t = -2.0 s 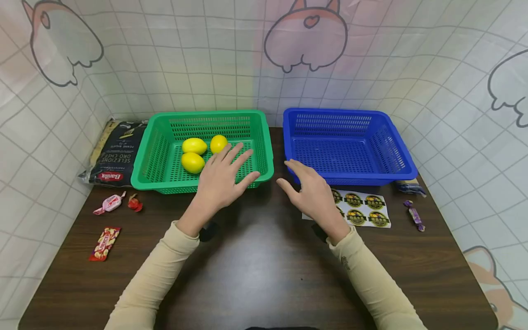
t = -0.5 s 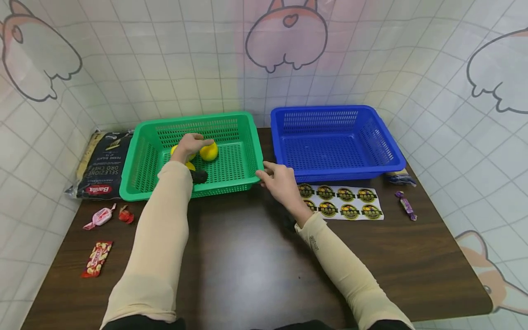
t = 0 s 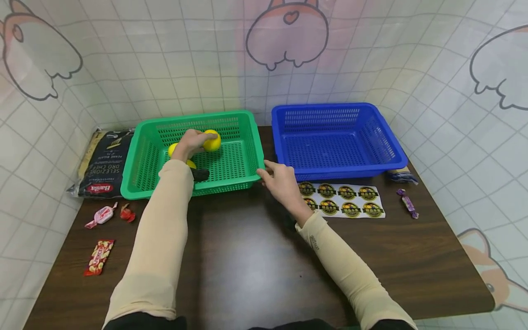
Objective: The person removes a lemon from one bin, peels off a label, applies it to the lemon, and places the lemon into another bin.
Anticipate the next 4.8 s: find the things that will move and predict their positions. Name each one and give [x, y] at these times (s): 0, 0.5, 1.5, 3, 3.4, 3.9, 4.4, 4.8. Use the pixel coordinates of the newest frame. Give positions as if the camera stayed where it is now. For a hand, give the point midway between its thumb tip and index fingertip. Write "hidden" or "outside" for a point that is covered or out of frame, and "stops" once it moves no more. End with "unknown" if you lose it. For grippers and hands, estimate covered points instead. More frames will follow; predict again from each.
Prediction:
yellow lemon: [211, 140] [218, 124] [272, 217] [274, 211] [274, 210] [274, 211] [273, 211] [273, 207]
round black and gold sticker: [306, 189] [305, 190] [304, 191] [285, 200] [277, 209] [276, 213] [276, 215] [275, 208]
left hand: [216, 139] [218, 120] [271, 208] [271, 202] [269, 200] [272, 201] [274, 201] [273, 196]
right hand: [259, 165] [269, 172] [306, 195] [289, 199] [282, 202] [280, 207] [276, 206] [273, 198]

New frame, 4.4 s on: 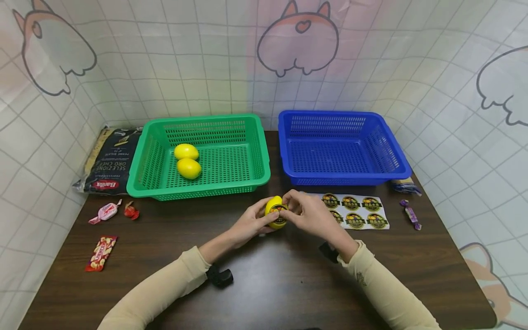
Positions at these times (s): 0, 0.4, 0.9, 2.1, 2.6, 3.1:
yellow lemon: [276, 212] [277, 208] [276, 211] [285, 198] [311, 154] [320, 116]
round black and gold sticker: [279, 216] [279, 209] [277, 215] [285, 198] [311, 155] [318, 114]
left hand: [278, 203] [277, 198] [274, 200] [269, 195] [274, 188] [288, 177]
right hand: [280, 207] [277, 199] [278, 205] [283, 189] [309, 149] [318, 111]

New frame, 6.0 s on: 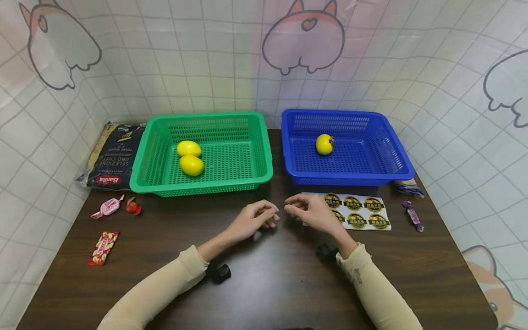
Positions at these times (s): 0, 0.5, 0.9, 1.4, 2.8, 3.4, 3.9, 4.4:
yellow lemon: [191, 165] [191, 165] [191, 165] [191, 165] [194, 154] [219, 146] [245, 203] [270, 216]
left hand: [276, 208] [267, 191] [236, 151] [208, 126] [204, 152] [222, 141] [249, 194] [270, 206]
right hand: [284, 203] [275, 181] [267, 169] [267, 168] [268, 169] [275, 175] [305, 203] [309, 211]

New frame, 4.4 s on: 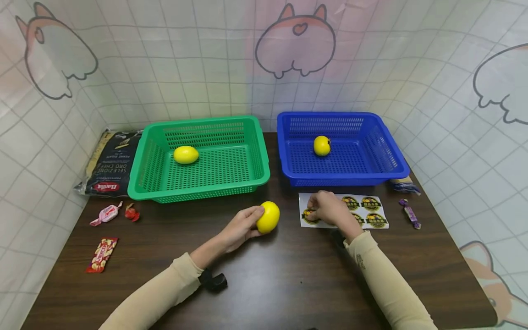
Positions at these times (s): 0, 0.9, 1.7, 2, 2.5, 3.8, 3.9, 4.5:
round black and gold sticker: [310, 215] [307, 205] [276, 215] [277, 215] [275, 220] [276, 220] [275, 217] [276, 215]
right hand: [306, 212] [303, 202] [277, 203] [277, 204] [274, 206] [279, 208] [278, 205] [275, 203]

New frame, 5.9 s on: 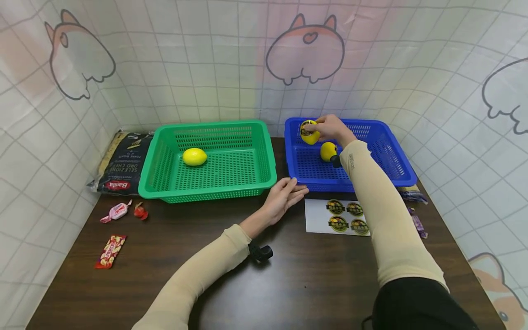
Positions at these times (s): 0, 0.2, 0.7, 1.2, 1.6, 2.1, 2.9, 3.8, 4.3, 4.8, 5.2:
yellow lemon: [310, 132] [310, 141] [306, 153] stops
yellow lemon: [195, 157] [195, 157] [195, 157] [195, 157] [195, 157] [195, 157] [195, 157] [195, 157] [195, 158] [197, 159] [211, 142]
round black and gold sticker: [307, 128] [306, 138] [303, 149] stops
left hand: [295, 180] [296, 181] [295, 183] [296, 182] [296, 182] [288, 192] [274, 213] [210, 126] [204, 154] [205, 157] [218, 142]
right hand: [306, 128] [305, 139] [303, 152] [298, 138] [292, 156] [288, 200] [282, 198] [270, 173] stops

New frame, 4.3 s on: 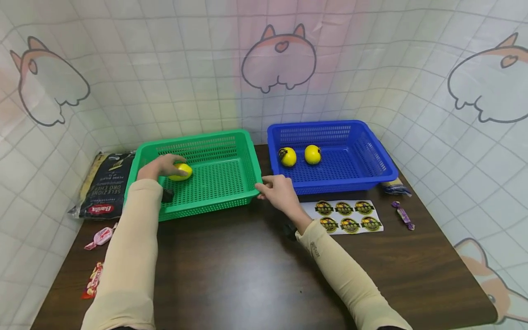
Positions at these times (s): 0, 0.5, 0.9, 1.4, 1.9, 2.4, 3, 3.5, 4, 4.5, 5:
yellow lemon: [180, 171] [182, 172] [194, 155] [216, 155] [249, 201] [264, 215] [270, 214] [274, 218] stops
round black and gold sticker: [323, 208] [323, 208] [323, 208] [323, 208] [323, 208] [322, 208] [318, 204] [276, 216] [273, 220] stops
left hand: [189, 166] [190, 169] [202, 153] [220, 152] [250, 195] [266, 208] [270, 206] [272, 211] stops
right hand: [256, 180] [257, 181] [257, 180] [273, 192] [318, 200] [320, 206] [315, 201] [279, 210] [276, 212] stops

